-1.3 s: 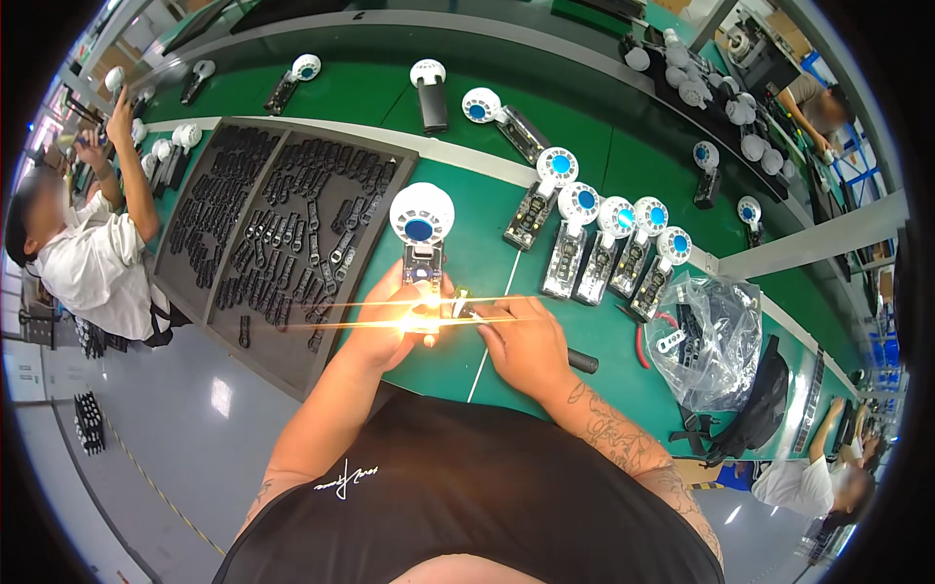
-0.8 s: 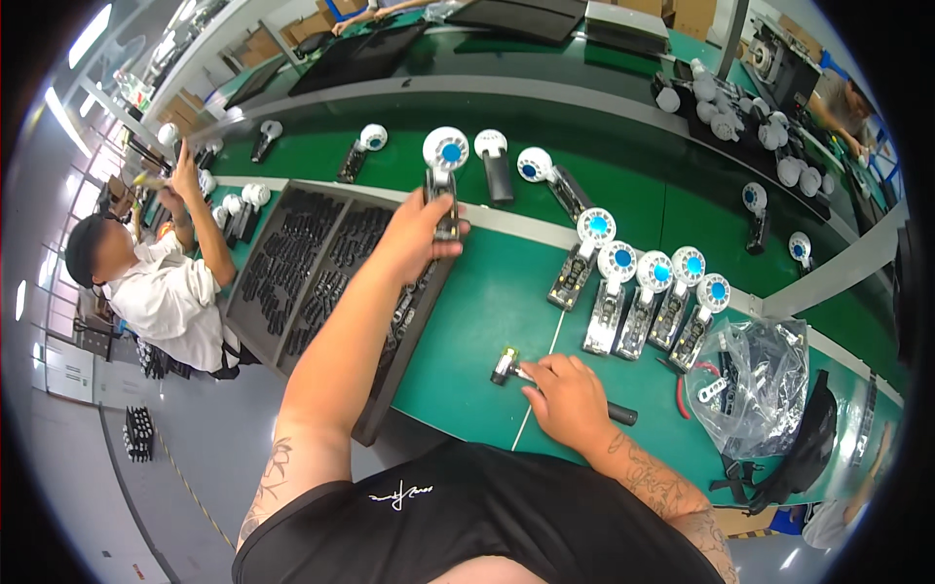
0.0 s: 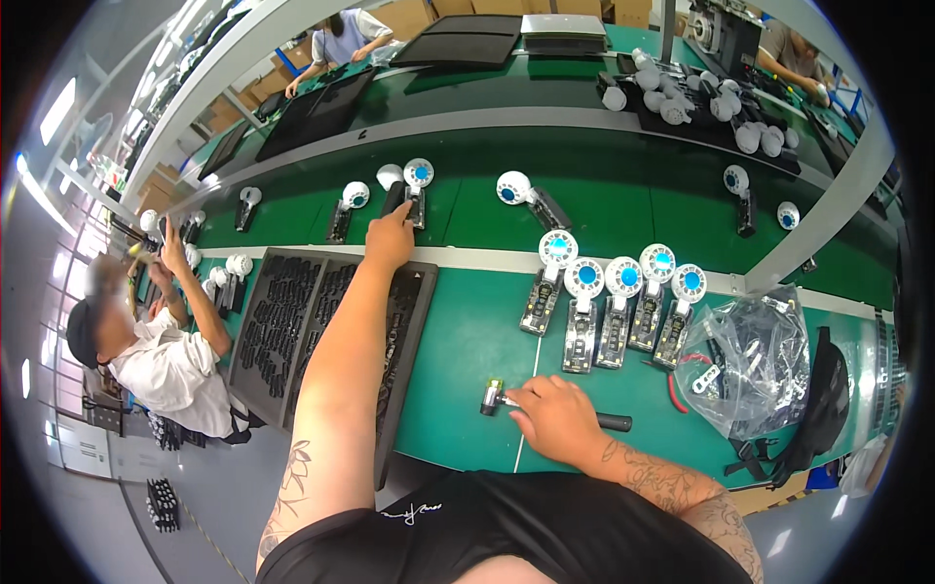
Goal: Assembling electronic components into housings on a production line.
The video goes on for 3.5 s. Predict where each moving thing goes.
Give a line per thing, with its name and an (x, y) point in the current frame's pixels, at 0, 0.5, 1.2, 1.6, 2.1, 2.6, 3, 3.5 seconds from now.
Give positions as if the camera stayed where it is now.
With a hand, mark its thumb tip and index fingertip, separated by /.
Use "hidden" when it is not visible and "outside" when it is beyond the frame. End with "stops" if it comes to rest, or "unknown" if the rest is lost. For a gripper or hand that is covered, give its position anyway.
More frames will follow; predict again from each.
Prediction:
white round-headed device with open black handle: (416, 194) (423, 222) stops
white round-headed device with open black handle: (548, 283) (550, 277) (368, 295) (374, 305) (518, 433) (426, 361) (470, 374) (434, 371)
left hand: (410, 226)/(412, 208) (538, 304)/(521, 290) (377, 325)/(362, 310) (380, 343)/(369, 326) (494, 422)/(504, 391) (432, 389)/(443, 358) (446, 381)/(482, 378) (417, 376)/(453, 375)

